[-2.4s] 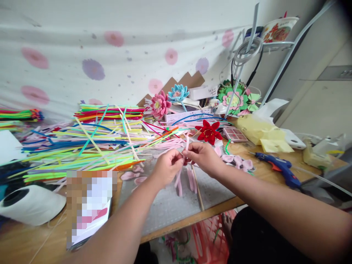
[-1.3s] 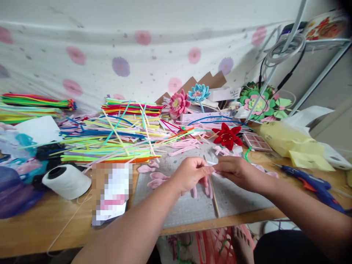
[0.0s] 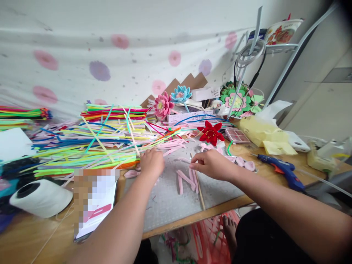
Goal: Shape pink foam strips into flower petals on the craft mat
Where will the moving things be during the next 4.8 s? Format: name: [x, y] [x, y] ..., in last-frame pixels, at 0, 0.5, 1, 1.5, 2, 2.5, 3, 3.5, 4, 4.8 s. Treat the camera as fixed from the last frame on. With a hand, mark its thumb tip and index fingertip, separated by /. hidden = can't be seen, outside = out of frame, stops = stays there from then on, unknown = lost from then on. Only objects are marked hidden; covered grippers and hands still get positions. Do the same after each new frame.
pink fuzzy strip: [187, 162] [192, 162] [190, 160] [187, 159] [184, 154] [184, 155] [176, 182] stops
pink fuzzy strip: hidden hidden hidden hidden hidden hidden [191, 160] [199, 145] [188, 146] [180, 155]
left hand: [163, 161]/[164, 159] [181, 157]/[180, 160] [181, 155]/[178, 160] [185, 157]/[184, 159] [179, 149]/[177, 153] [179, 150]/[177, 154] [175, 170]/[172, 171] [190, 170]/[191, 164] [180, 150]/[182, 149] [178, 149]/[177, 153]
right hand: [190, 166]/[192, 168] [191, 150]/[187, 149] [195, 152]/[192, 146] [197, 168]/[194, 173] [187, 159]/[186, 152] [186, 159]/[190, 167] [200, 163]/[196, 161] [198, 147]/[198, 146] [191, 148]/[193, 148] [186, 159]/[183, 160]

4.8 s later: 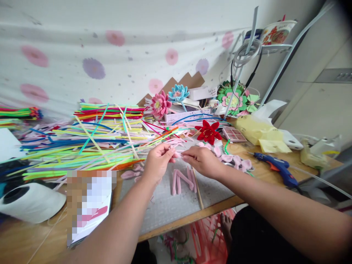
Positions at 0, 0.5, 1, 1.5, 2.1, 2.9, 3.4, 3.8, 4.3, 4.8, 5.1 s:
pink fuzzy strip: [178, 155] [180, 156] [179, 152] [181, 150] [182, 146] [176, 150] [178, 148] [179, 149] [181, 151] [178, 149] [178, 149]
left hand: [176, 148]/[175, 152] [174, 148]/[175, 153] [172, 149]/[170, 149] [179, 151]/[177, 149] [181, 155]/[179, 156] [178, 153]/[174, 153] [179, 156]/[177, 154] [180, 157]/[176, 157] [182, 160]/[180, 159] [181, 155]/[178, 157] [179, 154]/[176, 156]
right hand: [184, 158]/[181, 160] [184, 160]/[187, 163] [185, 159]/[191, 162] [183, 159]/[186, 161] [181, 150]/[184, 152] [193, 161]/[190, 161] [184, 158]/[186, 154] [188, 153]/[186, 152] [187, 156]/[184, 150] [180, 150]/[181, 153] [180, 154]/[179, 157]

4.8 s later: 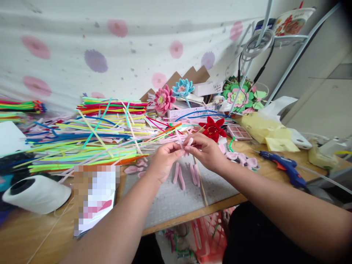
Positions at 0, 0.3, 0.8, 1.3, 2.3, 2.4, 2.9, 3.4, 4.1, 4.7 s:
pink fuzzy strip: [183, 144] [183, 145] [182, 147] [183, 148] [183, 151] [183, 149] [182, 149] [179, 148] [176, 149] [179, 151]
pink fuzzy strip: [193, 175] [193, 175] [193, 175] [193, 175] [193, 175] [193, 175] [193, 175] [193, 175] [194, 173] [203, 141]
left hand: [186, 152]/[183, 153] [184, 150]/[181, 152] [184, 149]/[182, 148] [185, 148]/[183, 148] [185, 148]/[183, 148] [185, 147]/[182, 147] [180, 143]/[179, 144] [166, 136]/[161, 143] [180, 144]/[180, 146] [186, 148]/[185, 148]
right hand: [185, 146]/[186, 149] [185, 150]/[184, 153] [186, 149]/[177, 146] [187, 149]/[184, 147] [186, 156]/[187, 164] [185, 155]/[187, 163] [187, 155]/[193, 164] [196, 157]/[201, 165] [196, 164]/[190, 166] [198, 147]/[201, 145]

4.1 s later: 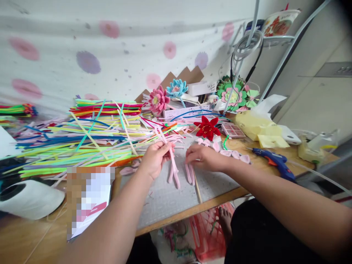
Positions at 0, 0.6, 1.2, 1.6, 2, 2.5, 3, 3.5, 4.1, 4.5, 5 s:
pink fuzzy strip: [169, 149] [173, 150] [178, 151] [177, 151] [180, 151] [177, 150] [175, 153] [174, 155] [175, 155] [176, 158] [172, 156]
pink fuzzy strip: [188, 172] [195, 141] [183, 140] [183, 139] [185, 147] [178, 148] [171, 150] [170, 156] [171, 160] [175, 162] hidden
left hand: [173, 143]/[173, 145] [179, 148]/[178, 147] [184, 154]/[181, 154] [182, 151]/[179, 154] [183, 152]/[183, 154] [182, 151]/[183, 155] [176, 145]/[180, 146] [179, 151]/[178, 151] [179, 150]/[176, 152] [183, 155]/[179, 155] [169, 140]/[163, 145]
right hand: [190, 163]/[184, 165] [191, 146]/[193, 144] [185, 144]/[186, 146] [182, 145]/[185, 149] [185, 153]/[188, 158] [180, 156]/[183, 160] [178, 153]/[184, 165] [176, 152]/[181, 165] [177, 153]/[180, 162] [178, 154]/[184, 162] [183, 164]/[190, 175]

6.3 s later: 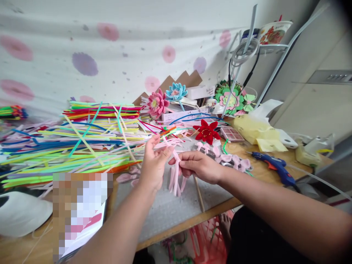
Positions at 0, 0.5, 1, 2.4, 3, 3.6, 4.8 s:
pink fuzzy strip: [175, 155] [181, 153] [182, 150] [177, 149] [187, 154] [186, 154] [193, 152]
left hand: [174, 147]/[164, 139] [174, 147]/[171, 152] [184, 161]/[180, 166] [177, 151]/[175, 155] [190, 167]/[186, 166] [186, 162]/[186, 169] [196, 163]/[195, 165]
right hand: [178, 162]/[178, 171] [183, 156]/[181, 163] [188, 154]/[187, 156] [178, 153]/[180, 158] [183, 152]/[187, 157] [183, 152]/[185, 156] [189, 150]/[193, 154]

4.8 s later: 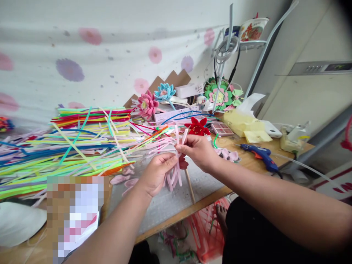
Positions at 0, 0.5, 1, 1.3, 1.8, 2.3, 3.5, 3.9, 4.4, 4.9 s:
pink fuzzy strip: [179, 149] [173, 149] [174, 166] [178, 161] [177, 162] [193, 193] [188, 245] outside [177, 211] outside
left hand: [181, 159]/[182, 161] [175, 155]/[171, 160] [181, 162]/[178, 170] [183, 164]/[179, 171] [175, 164]/[175, 174] [199, 190]/[194, 204] [181, 263]/outside outside [168, 231]/[173, 241] [185, 259]/outside
right hand: [174, 147]/[179, 150] [172, 149]/[175, 150] [181, 164]/[175, 165] [182, 162]/[181, 166] [179, 157]/[183, 162] [198, 189]/[191, 190] [190, 244]/[194, 254] outside [183, 216]/[181, 224] outside

